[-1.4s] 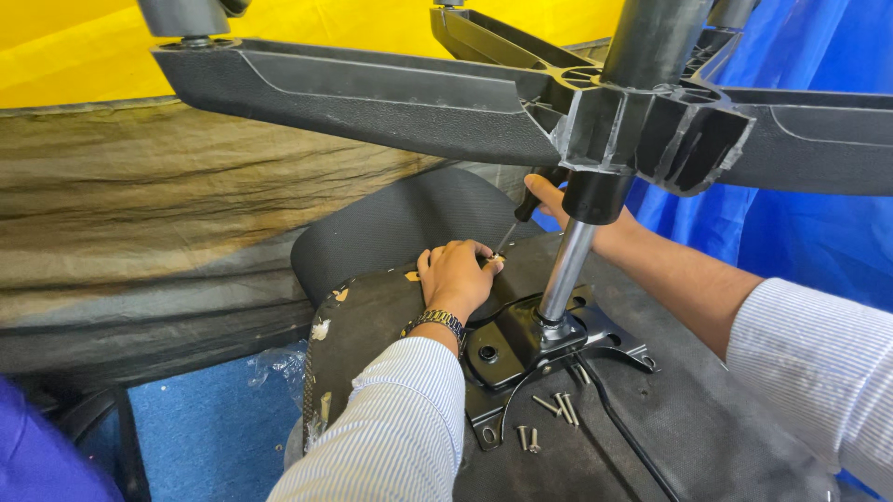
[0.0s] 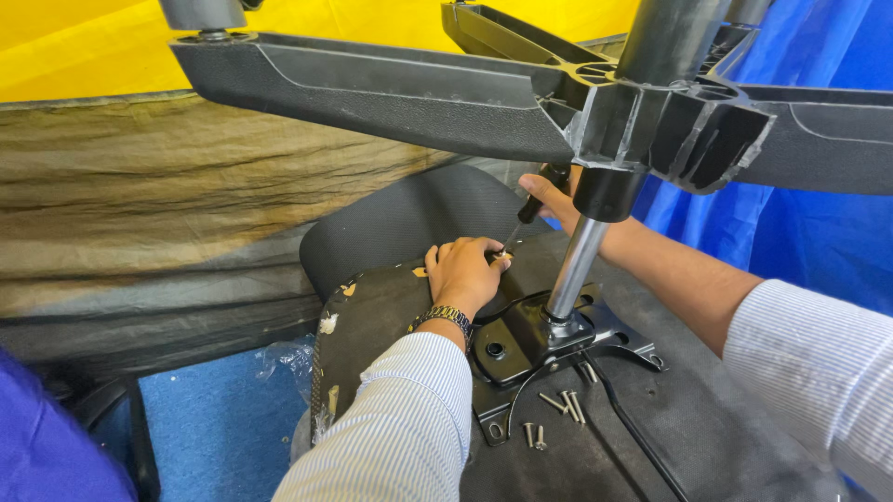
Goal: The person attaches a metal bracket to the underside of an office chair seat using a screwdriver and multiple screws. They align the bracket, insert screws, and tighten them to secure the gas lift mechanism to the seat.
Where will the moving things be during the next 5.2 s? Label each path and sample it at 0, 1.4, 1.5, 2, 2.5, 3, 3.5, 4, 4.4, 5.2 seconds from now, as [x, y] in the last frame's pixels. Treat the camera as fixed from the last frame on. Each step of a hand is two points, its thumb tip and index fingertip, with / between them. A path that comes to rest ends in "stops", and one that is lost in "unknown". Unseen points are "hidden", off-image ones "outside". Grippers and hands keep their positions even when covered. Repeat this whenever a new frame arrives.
right hand: [526, 181]/[537, 185] [534, 185]/[555, 171] [533, 177]/[566, 171] [530, 167]/[535, 159] [526, 162]/[531, 142] [526, 180]/[539, 166] [524, 173]/[539, 170] [522, 158]/[520, 140] [526, 158]/[526, 139] [517, 168]/[508, 154]

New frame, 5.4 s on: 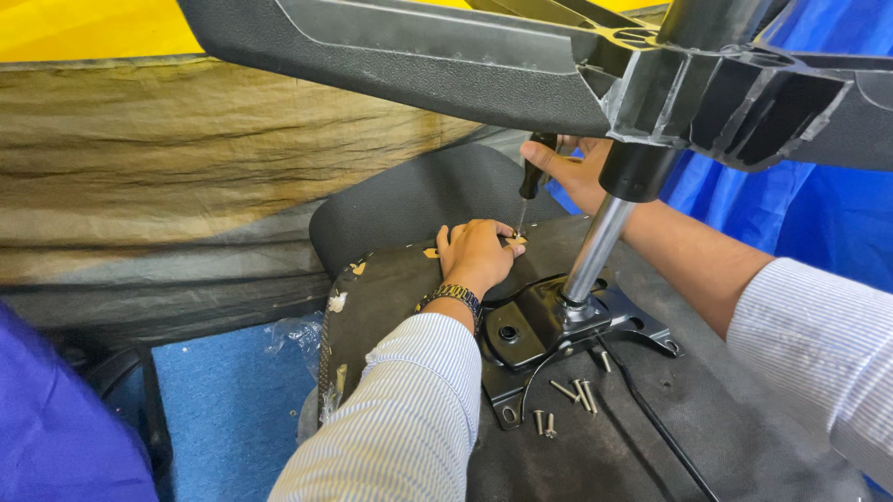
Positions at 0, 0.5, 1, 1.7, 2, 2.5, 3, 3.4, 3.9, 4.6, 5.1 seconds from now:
black-handled screwdriver: [530, 184] [538, 185] [538, 184] [534, 187] [528, 185] [536, 188] [536, 189] [537, 185] [558, 178] [632, 237] [633, 229]
left hand: [523, 248]/[510, 238] [523, 252]/[512, 241] [522, 252]/[511, 241] [523, 252]/[511, 242] [524, 253]/[511, 241] [524, 253]/[514, 237] [523, 253]/[514, 236] [523, 253]/[511, 233] [500, 234]/[498, 214] [624, 256]/[602, 290] [623, 267]/[606, 281]
right hand: [533, 154]/[547, 143] [544, 148]/[554, 128] [548, 136]/[546, 120] [538, 157]/[558, 132] [528, 149]/[547, 118] [541, 155]/[556, 128] [541, 161]/[551, 144] [543, 158]/[538, 144] [606, 153]/[607, 137] [675, 222]/[682, 224] [661, 213]/[675, 212]

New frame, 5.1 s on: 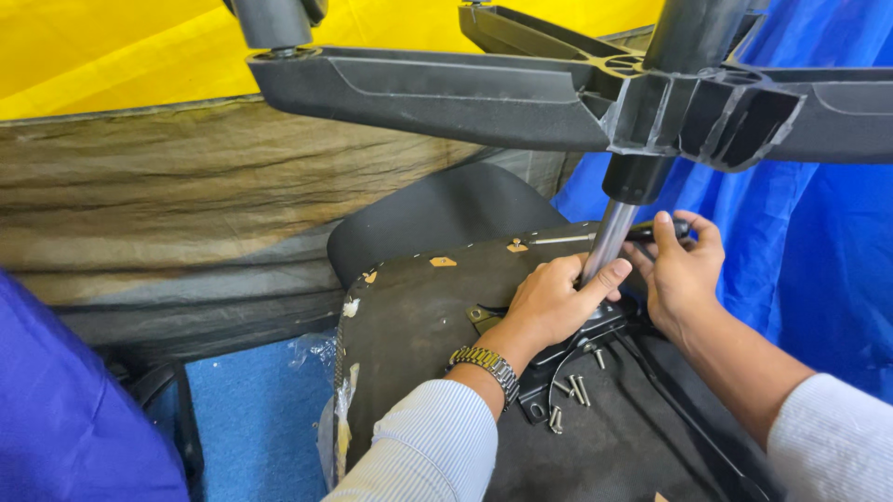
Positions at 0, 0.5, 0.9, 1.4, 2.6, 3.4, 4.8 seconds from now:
black-handled screwdriver: [635, 233] [632, 229] [563, 210] [488, 193] [498, 206] [488, 194] [495, 206]
left hand: [624, 266]/[611, 282] [533, 238]/[541, 249] [572, 237]/[560, 183] [508, 197]/[490, 183] [534, 205]/[509, 215] [508, 196]/[492, 197] [529, 202]/[499, 215]
right hand: [661, 216]/[674, 215] [668, 213]/[674, 215] [586, 188]/[580, 173] [600, 247]/[584, 252] [601, 270]/[591, 278] stops

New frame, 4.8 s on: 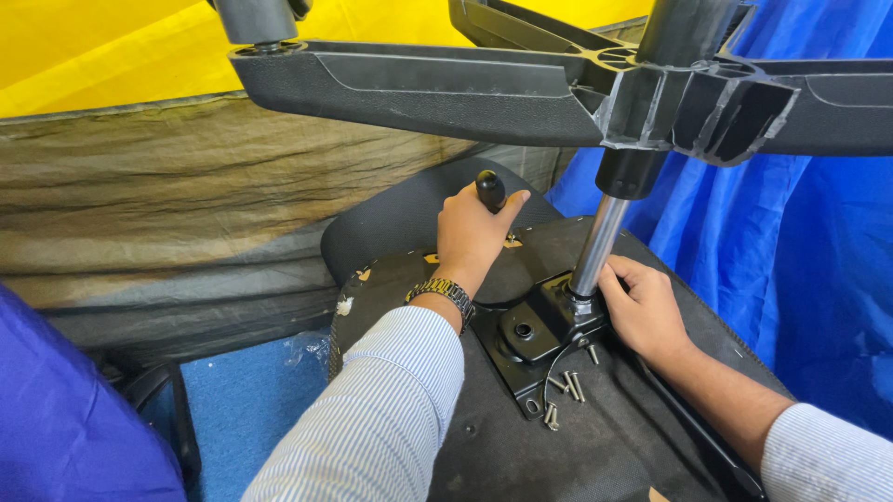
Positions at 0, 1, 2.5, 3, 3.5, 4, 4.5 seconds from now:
left hand: [528, 195]/[499, 208] [522, 189]/[509, 192] [522, 193]/[507, 194] [522, 191]/[507, 197] [537, 175]/[509, 207] [511, 188]/[500, 199] [512, 182]/[504, 193]

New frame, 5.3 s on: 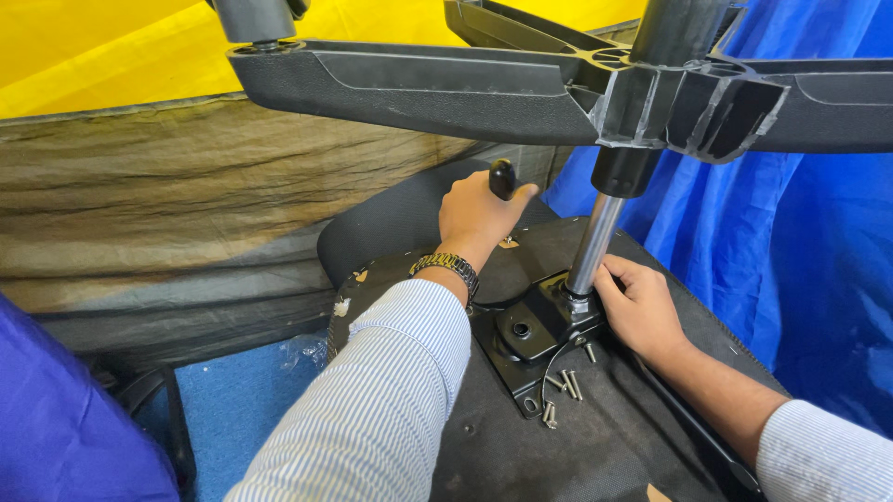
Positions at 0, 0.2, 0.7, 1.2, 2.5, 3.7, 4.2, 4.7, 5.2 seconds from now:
black-handled screwdriver: [502, 188] [499, 189] [495, 202] [513, 223] [530, 201] [538, 206] [518, 209] [513, 208] [496, 236]
left hand: [536, 192]/[505, 200] [524, 182]/[509, 196] [519, 198]/[495, 192] [521, 218]/[496, 191] [460, 224]/[467, 230] [479, 206]/[501, 221] [475, 211]/[510, 226] [478, 209]/[511, 227] [454, 203]/[510, 227]
right hand: [593, 268]/[585, 276] [593, 265]/[585, 272] [592, 265]/[585, 271] [657, 241]/[641, 260] [515, 214]/[521, 179] [531, 198]/[529, 190] [531, 181]/[512, 198] [521, 185]/[508, 195] [486, 234]/[483, 227]

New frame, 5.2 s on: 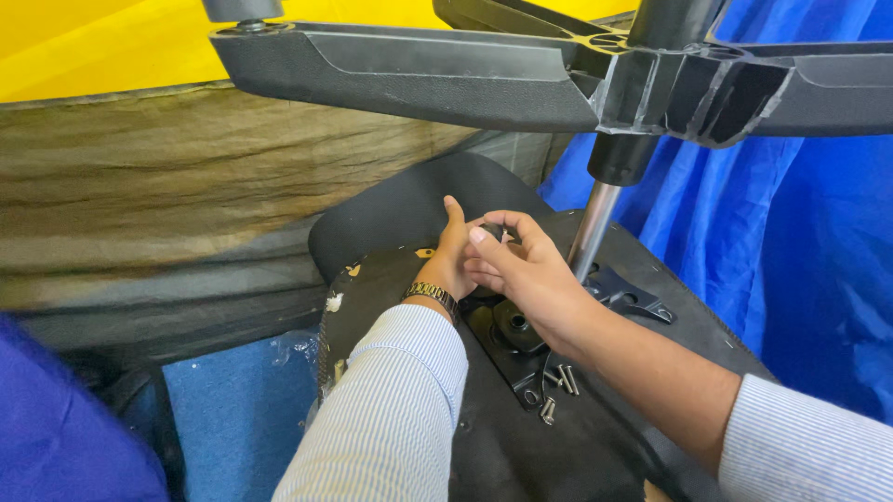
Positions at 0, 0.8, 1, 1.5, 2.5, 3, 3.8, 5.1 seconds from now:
black-handled screwdriver: [490, 234] [489, 234] [490, 233] [490, 226] [498, 216] [501, 197] [489, 221] [497, 201]
left hand: [446, 200]/[503, 224] [446, 198]/[497, 220] [444, 197]/[497, 220] [445, 198]/[504, 220] [448, 200]/[497, 226] [452, 197]/[489, 221] [454, 193]/[499, 217] [482, 213]/[500, 220]
right hand: [480, 232]/[476, 225] [485, 219]/[486, 216] [484, 217]/[485, 215] [492, 202]/[489, 206] [500, 190]/[496, 201] [506, 167]/[503, 183] [492, 201]/[491, 205] [506, 173]/[499, 192]

